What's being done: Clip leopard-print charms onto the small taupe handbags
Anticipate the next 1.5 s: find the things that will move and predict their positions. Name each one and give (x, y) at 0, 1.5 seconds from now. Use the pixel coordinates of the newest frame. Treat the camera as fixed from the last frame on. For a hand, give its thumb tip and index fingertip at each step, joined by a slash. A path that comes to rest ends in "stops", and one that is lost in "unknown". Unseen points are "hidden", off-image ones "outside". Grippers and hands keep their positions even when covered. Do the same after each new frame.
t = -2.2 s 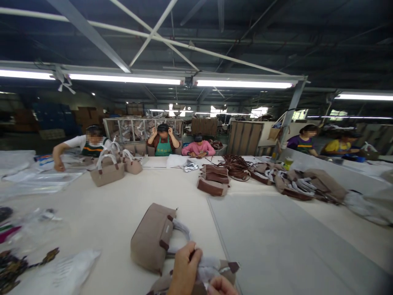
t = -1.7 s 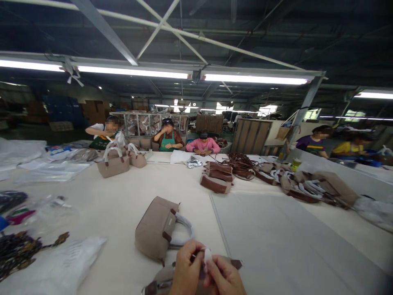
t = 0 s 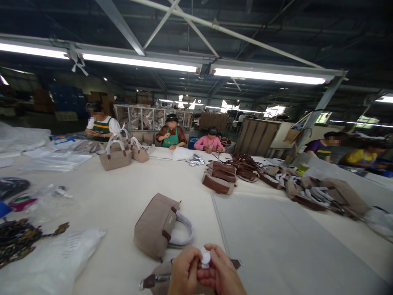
small taupe handbag with wrapped handles: (187, 279) (172, 135)
left hand: (197, 256)/(202, 266) (146, 176)/(151, 163)
right hand: (209, 247)/(205, 252) (196, 116)/(197, 114)

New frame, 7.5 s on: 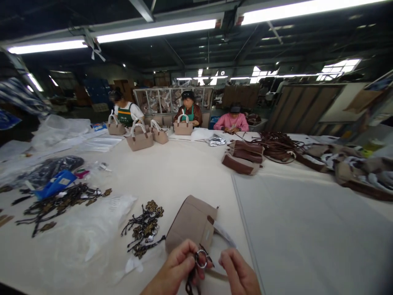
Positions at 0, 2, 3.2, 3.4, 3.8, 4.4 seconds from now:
small taupe handbag with wrapped handles: (193, 229) (195, 236) (200, 233) (197, 233) (193, 230) (189, 234)
leopard-print charm with metal ring: (198, 266) hidden hidden (209, 256) (202, 244) (204, 245)
left hand: (198, 255)/(199, 262) (226, 284)/(228, 265) (211, 230)/(213, 229) (209, 230)/(211, 229) (205, 223)/(205, 224) (204, 226)/(204, 225)

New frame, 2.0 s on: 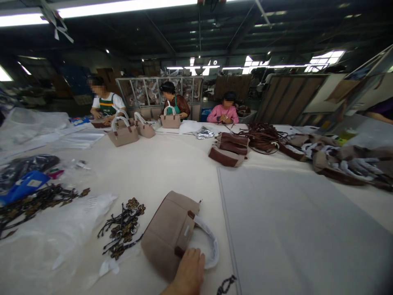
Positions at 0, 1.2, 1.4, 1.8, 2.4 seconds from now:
small taupe handbag with wrapped handles: (173, 234) (170, 235) (166, 235) (165, 231) (161, 235)
leopard-print charm with metal ring: hidden hidden (178, 259) (174, 245) (178, 245)
left hand: (201, 279)/(205, 260) (183, 231)/(185, 229) (181, 231)/(183, 229) (180, 222)/(180, 223) (179, 225)/(179, 224)

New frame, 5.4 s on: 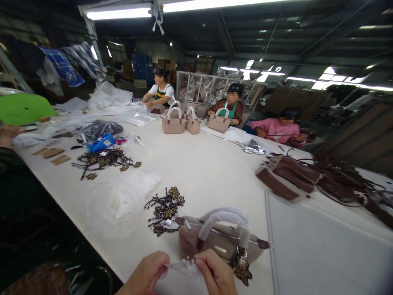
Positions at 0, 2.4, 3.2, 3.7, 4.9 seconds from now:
leopard-print charm with metal ring: (243, 269) (263, 277) (250, 263) (246, 265) (249, 273)
left hand: (164, 266)/(164, 273) (235, 276)/(237, 283) (230, 261)/(231, 258) (226, 265)/(229, 259) (232, 272)/(229, 263)

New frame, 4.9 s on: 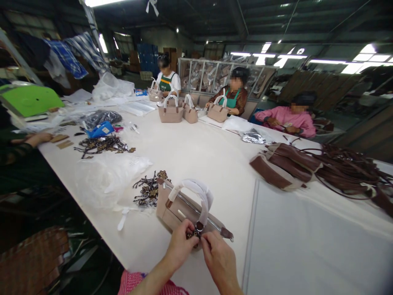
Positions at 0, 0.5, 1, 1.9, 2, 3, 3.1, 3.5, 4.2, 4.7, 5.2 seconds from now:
leopard-print charm with metal ring: (195, 235) (196, 234) (193, 244) (198, 237) (199, 237) (202, 238) (202, 240) (199, 244) stops
left hand: (195, 241)/(194, 234) (194, 240)/(195, 235) (192, 231)/(194, 232) (196, 220)/(202, 220) (196, 220)/(203, 219) (191, 215)/(196, 219) (190, 220)/(191, 226) (196, 225)/(195, 229) (202, 227)/(198, 233) (196, 237)/(205, 235) (198, 232)/(201, 236)
right hand: (205, 235)/(203, 243) (205, 236)/(203, 244) (203, 234)/(200, 239) (207, 232)/(204, 233) (209, 229)/(207, 230) (209, 221)/(205, 222) (207, 229)/(206, 229) (203, 227)/(203, 227) (204, 226)/(209, 232) (204, 227)/(199, 231) (202, 230)/(196, 231)

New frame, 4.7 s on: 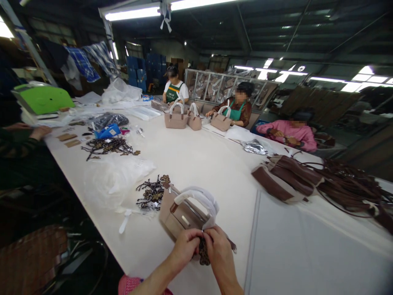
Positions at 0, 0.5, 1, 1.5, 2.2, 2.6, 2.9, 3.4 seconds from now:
left hand: (199, 244)/(208, 242) (201, 239)/(204, 243) (198, 236)/(200, 242) (200, 231)/(200, 238) (203, 234)/(205, 242) (206, 242)/(202, 246) (208, 246)/(204, 249) (208, 247)/(204, 251)
right hand: (208, 233)/(202, 237) (206, 237)/(200, 237) (207, 239)/(203, 239) (204, 234)/(203, 241) (207, 233)/(205, 242) (229, 238)/(218, 241) (227, 236)/(212, 234) (212, 240)/(205, 239)

